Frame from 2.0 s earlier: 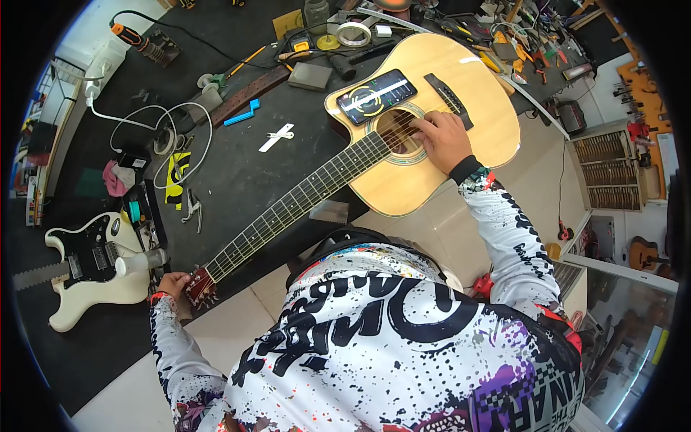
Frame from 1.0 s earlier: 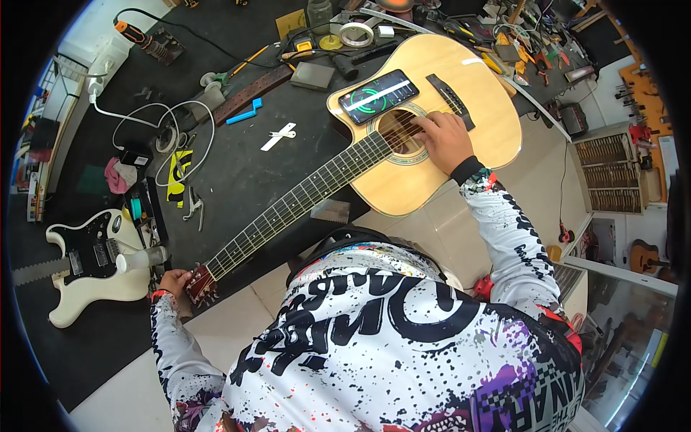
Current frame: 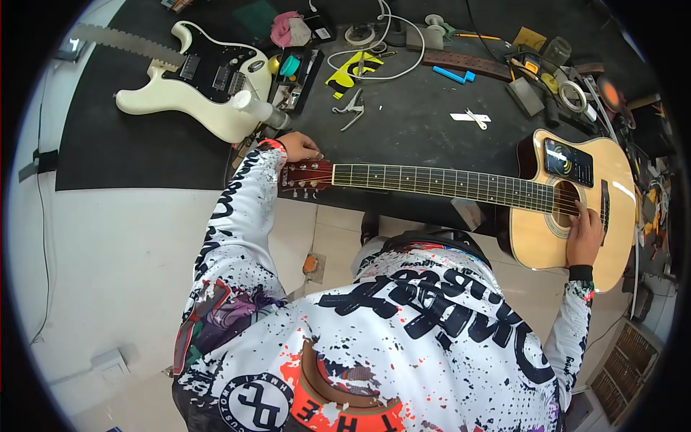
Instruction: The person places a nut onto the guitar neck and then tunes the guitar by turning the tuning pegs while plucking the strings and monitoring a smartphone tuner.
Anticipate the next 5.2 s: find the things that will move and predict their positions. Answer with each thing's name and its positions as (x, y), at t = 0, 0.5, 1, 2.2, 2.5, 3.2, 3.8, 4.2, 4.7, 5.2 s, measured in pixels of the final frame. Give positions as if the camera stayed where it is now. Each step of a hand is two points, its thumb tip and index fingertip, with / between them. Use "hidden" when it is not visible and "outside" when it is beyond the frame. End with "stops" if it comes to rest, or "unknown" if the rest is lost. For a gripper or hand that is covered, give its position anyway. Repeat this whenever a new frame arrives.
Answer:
left hand: (315, 155)/(316, 150) (316, 156)/(302, 155) (318, 155)/(301, 155) (315, 156)/(302, 155) (311, 155)/(309, 158) (324, 153)/(315, 156) (326, 156)/(319, 157) (326, 154)/(322, 156) (325, 154)/(323, 154) (327, 155)/(317, 159)

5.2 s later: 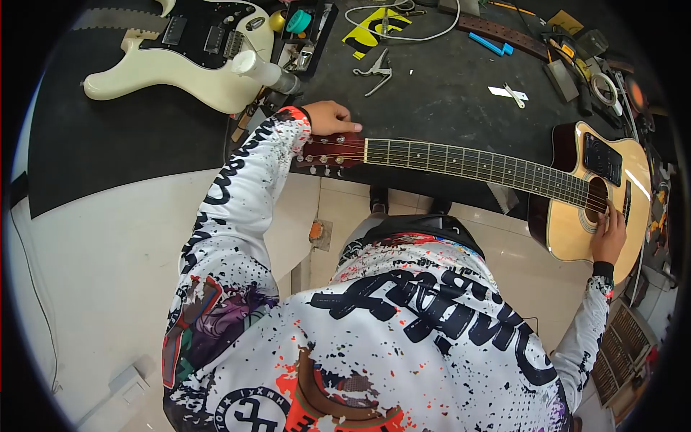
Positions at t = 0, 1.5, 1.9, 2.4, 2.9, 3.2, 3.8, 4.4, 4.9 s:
chrome tuning peg: (350, 129) (357, 129) (359, 132) (360, 133) (360, 126) (373, 123) (389, 110) (362, 120) (333, 134)
left hand: (352, 125)/(339, 130) (362, 124)/(353, 127) (358, 128)/(359, 130) (368, 129)/(353, 130) (356, 126)/(371, 126) (365, 121)/(380, 121) (378, 111)/(396, 114) (359, 119)/(373, 119) (338, 131)/(330, 130)
right hand: (605, 211)/(610, 196) (561, 271)/(578, 261) (516, 274)/(531, 265) (509, 264)/(523, 255) (504, 262)/(517, 250) (491, 263)/(502, 246) (497, 267)/(505, 246) (490, 281)/(501, 266) (509, 277)/(523, 264)

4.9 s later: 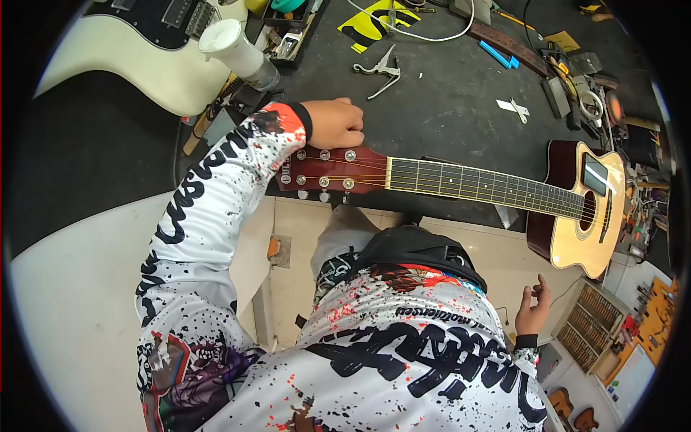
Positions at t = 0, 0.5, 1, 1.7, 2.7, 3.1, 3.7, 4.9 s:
chrome tuning peg: (325, 146) (325, 146) (325, 146) (311, 137) (332, 134) stops
left hand: (358, 137)/(343, 135) (348, 140)/(343, 141) (352, 133)/(332, 132) (306, 129)/(308, 126) (334, 125)/(337, 124) (335, 127)/(339, 130) (337, 125)/(319, 120) (338, 124)/(321, 120)
right hand: (527, 287)/(539, 273) (539, 284)/(551, 272) (594, 240)/(604, 229) (595, 227)/(604, 213) (594, 222)/(602, 208) (596, 222)/(603, 209) (600, 223)/(610, 212) (601, 224)/(610, 216)

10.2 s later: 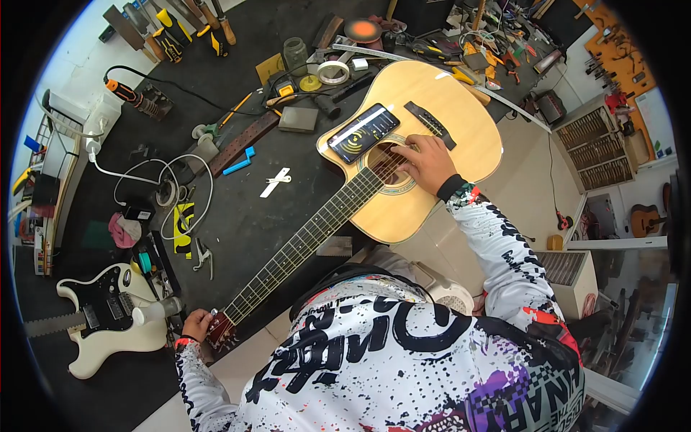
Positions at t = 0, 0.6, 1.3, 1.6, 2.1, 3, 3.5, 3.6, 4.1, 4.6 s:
right hand: (402, 165)/(398, 147) (402, 166)/(400, 149) (403, 165)/(396, 143) (402, 165)/(393, 143) (404, 162)/(391, 143) (402, 163)/(390, 145) (398, 168)/(382, 146) (397, 170)/(381, 147) (395, 169)/(387, 146) (423, 144)/(422, 125)

